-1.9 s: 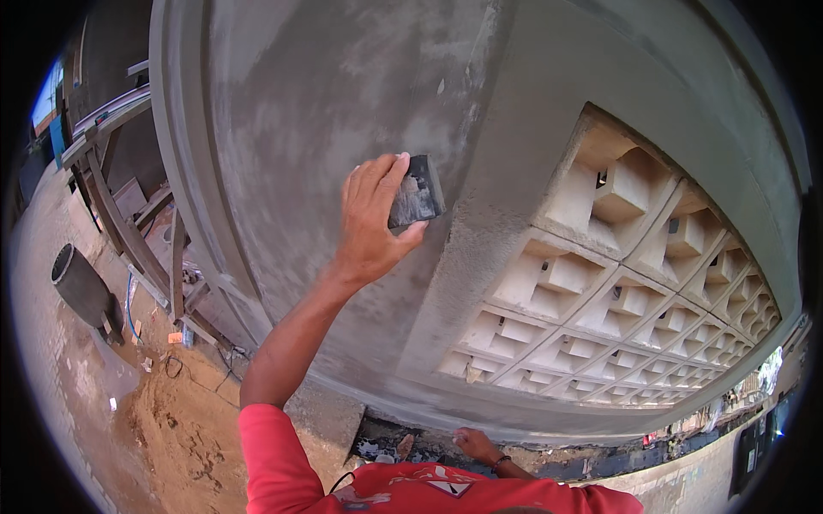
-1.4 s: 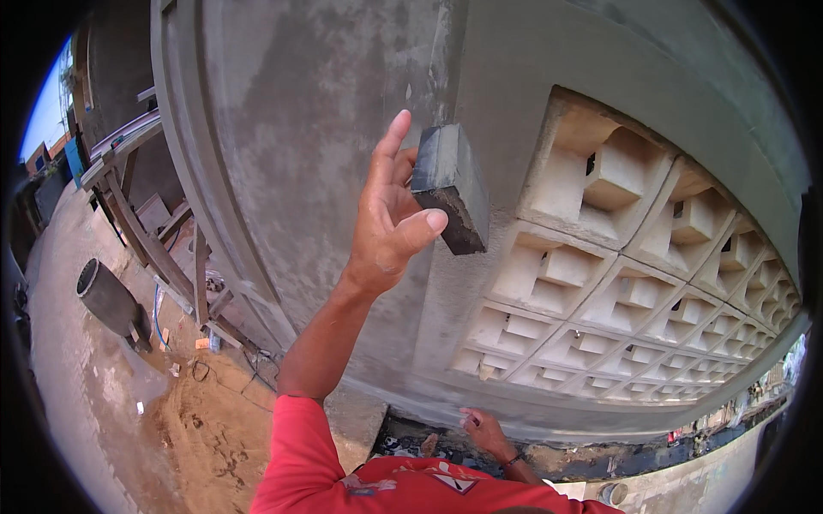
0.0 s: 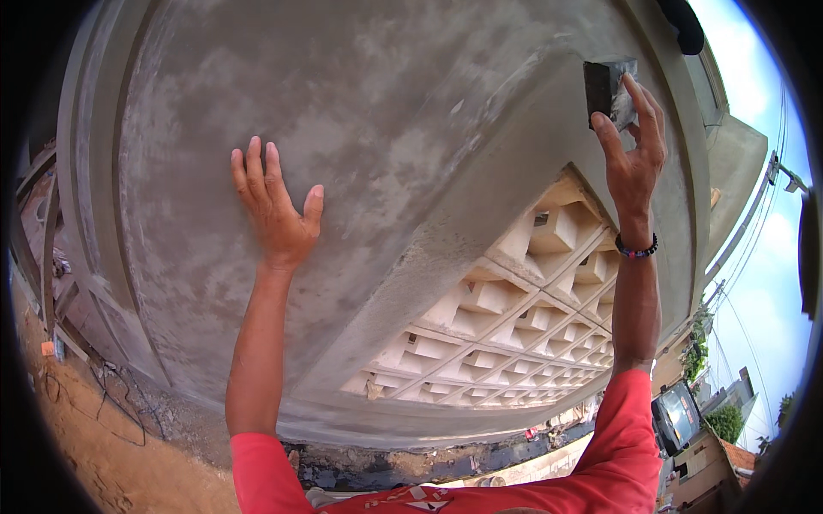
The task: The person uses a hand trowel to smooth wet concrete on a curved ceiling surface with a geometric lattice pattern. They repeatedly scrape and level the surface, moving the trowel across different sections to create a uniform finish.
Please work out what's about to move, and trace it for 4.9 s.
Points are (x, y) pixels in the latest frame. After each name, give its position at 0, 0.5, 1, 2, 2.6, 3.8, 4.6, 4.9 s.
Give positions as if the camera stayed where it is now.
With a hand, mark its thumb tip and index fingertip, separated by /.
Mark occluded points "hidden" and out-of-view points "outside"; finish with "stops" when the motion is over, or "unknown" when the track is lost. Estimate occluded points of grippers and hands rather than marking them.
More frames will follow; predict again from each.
dark sponge float block: (610, 94) (598, 137) (590, 145) (616, 121) (532, 124) (540, 185) (531, 148) (553, 139)
right hand: (596, 117)/(624, 81) (591, 153)/(606, 119) (578, 166)/(596, 133) (596, 144)/(616, 112) (528, 168)/(536, 128) (507, 231)/(510, 201) (521, 186)/(525, 152) (527, 179)/(531, 148)

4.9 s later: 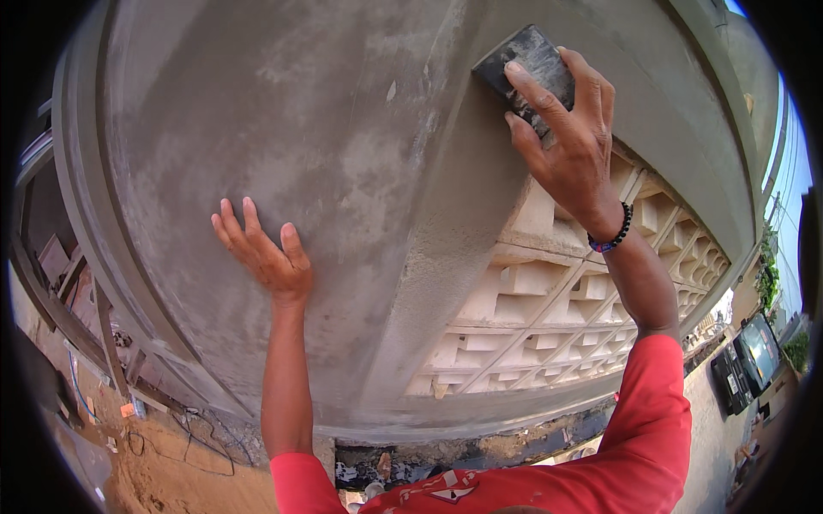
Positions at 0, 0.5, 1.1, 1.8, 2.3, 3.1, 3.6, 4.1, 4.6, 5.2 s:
dark sponge float block: (525, 80) (512, 75) (524, 70) (576, 75) (537, 12) (511, 109) (469, 233) (495, 134) (478, 161) (515, 62)
right hand: (516, 137)/(496, 100) (521, 107)/(510, 64) (541, 92)/(524, 54) (565, 106)/(554, 72) (532, 61)/(518, 21) (509, 172)/(489, 148) (485, 246)/(460, 235) (496, 177)/(467, 150) (500, 190)/(463, 172) (512, 120)/(485, 86)

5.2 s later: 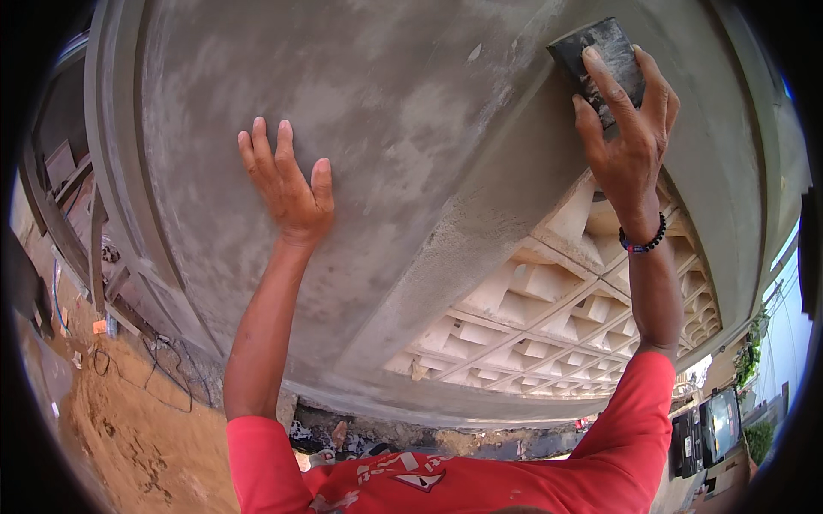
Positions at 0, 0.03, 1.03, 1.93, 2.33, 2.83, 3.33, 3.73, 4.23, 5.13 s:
dark sponge float block: (598, 69) (580, 68) (536, 183) (608, 21) (684, 107) (664, 115) (698, 144) (673, 138) (707, 182) (706, 172)
left hand: (321, 158)/(284, 122) (320, 159)/(283, 123) (311, 160)/(273, 123) (299, 159)/(267, 124) (306, 158)/(275, 124) (295, 159)/(263, 124) (298, 159)/(266, 124) (291, 157)/(257, 124) (301, 156)/(269, 124) (294, 156)/(261, 124)
right hand: (577, 123)/(568, 81) (573, 114)/(563, 70) (527, 217)/(521, 194) (601, 53)/(614, 9) (661, 135)/(675, 104) (638, 135)/(650, 100) (679, 156)/(700, 134) (650, 153)/(672, 128) (693, 182)/(714, 168) (698, 171)/(721, 158)

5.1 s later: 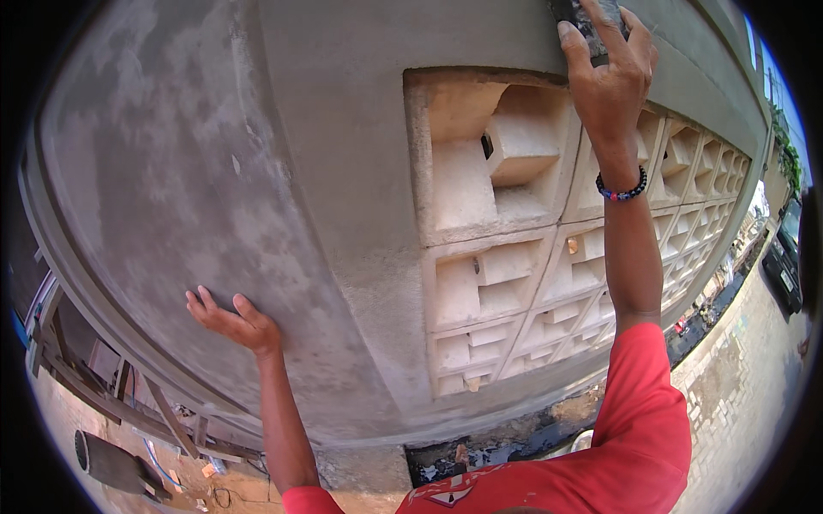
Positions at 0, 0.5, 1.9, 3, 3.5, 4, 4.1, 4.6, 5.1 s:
dark sponge float block: (588, 22) (587, 24) (578, 28) outside (324, 96) (386, 218) (408, 168) (402, 171) (422, 281)
right hand: (579, 29)/outside (568, 25)/outside (560, 33)/outside (361, 8)/outside (356, 124)/(300, 105) (416, 245)/(367, 251) (436, 203)/(387, 200) (431, 203)/(381, 204) (442, 300)/(409, 310)

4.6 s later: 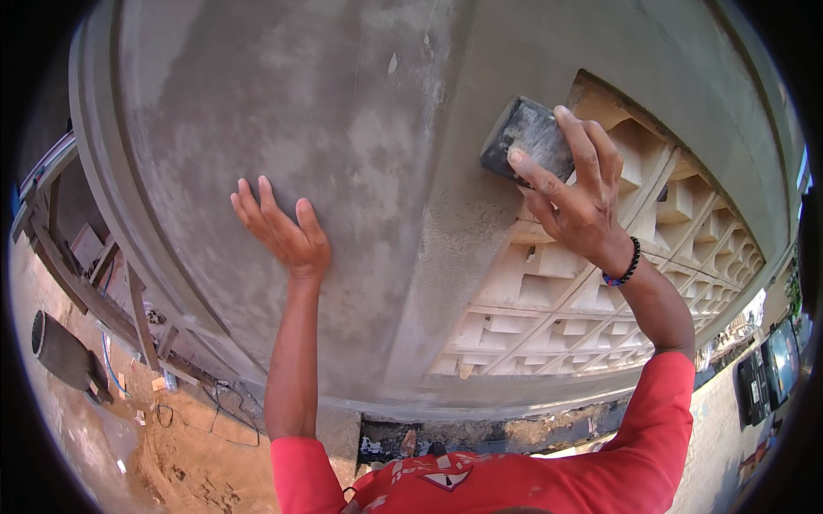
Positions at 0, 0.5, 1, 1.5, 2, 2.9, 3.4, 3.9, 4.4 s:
dark sponge float block: (529, 143) (491, 249) (522, 34) (679, 92) (703, 150) (674, 127) (667, 72) (674, 66) (610, 71)
right hand: (534, 181)/(509, 161) (499, 273)/(475, 271) (514, 76)/(504, 41) (659, 98)/(681, 74) (684, 155)/(705, 138) (652, 141)/(670, 116) (652, 88)/(665, 59) (655, 82)/(665, 53) (598, 99)/(601, 62)

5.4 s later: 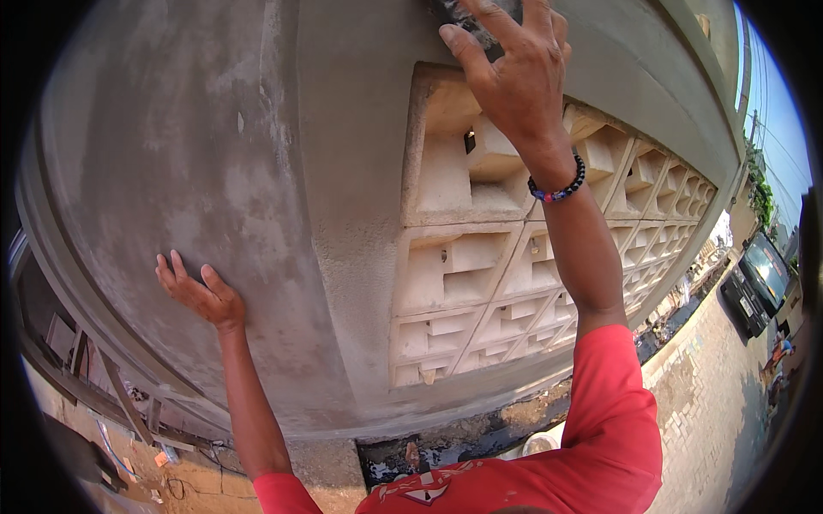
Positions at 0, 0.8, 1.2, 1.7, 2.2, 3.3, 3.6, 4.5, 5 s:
dark sponge float block: (473, 15) (637, 60) (642, 71) (641, 85) (635, 114) (686, 136) (644, 126) (668, 134) (647, 119)
left hand: (204, 265)/(173, 248) (235, 241)/(190, 185) (436, 106)/(415, 20) (431, 89)/(400, 10) unknown
right hand: (457, 34)/outside (623, 66)/(638, 46) (629, 78)/(643, 57) (637, 97)/(649, 77) (623, 135)/(632, 111) (682, 123)/(693, 113) (630, 140)/(643, 120) (678, 130)/(692, 123) (637, 127)/(652, 109)

